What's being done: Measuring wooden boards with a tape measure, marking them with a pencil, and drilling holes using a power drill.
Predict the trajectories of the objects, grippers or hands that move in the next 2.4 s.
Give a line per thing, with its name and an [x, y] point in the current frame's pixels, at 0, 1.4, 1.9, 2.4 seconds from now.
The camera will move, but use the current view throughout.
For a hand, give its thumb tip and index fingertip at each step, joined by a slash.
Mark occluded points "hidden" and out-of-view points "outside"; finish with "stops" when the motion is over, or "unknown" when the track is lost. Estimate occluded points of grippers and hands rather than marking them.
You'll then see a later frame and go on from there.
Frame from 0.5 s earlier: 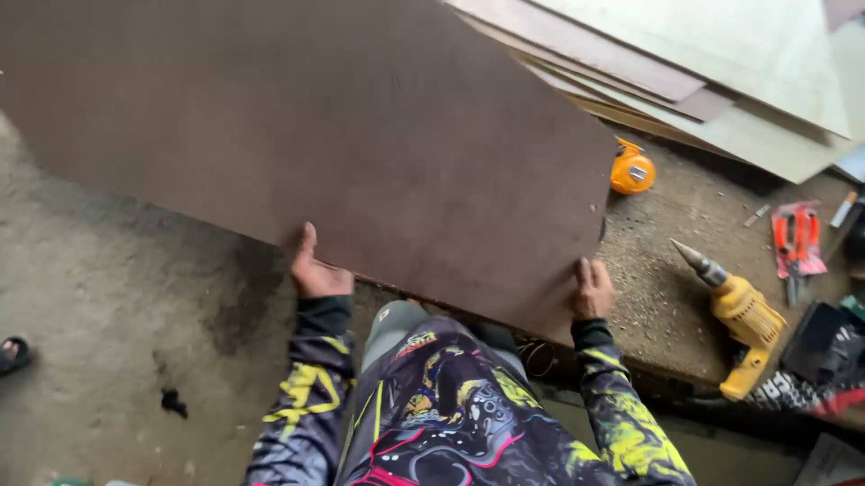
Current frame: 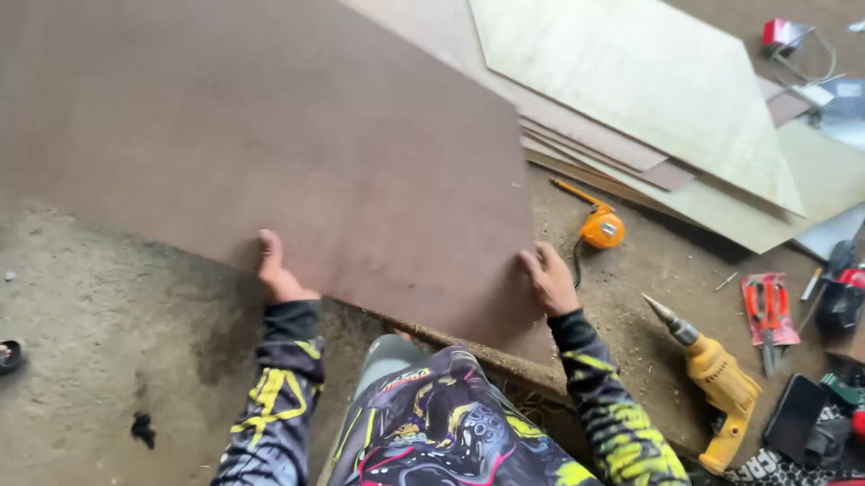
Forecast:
large brown plywood board with angled end: [264, 151] [119, 157] [209, 165] [226, 139]
left hand: [267, 226]/[266, 226] [73, 168]/[65, 170] [238, 178]/[235, 184] [264, 164]/[243, 163]
right hand: [523, 255]/[528, 243] [431, 222]/[452, 177] unknown

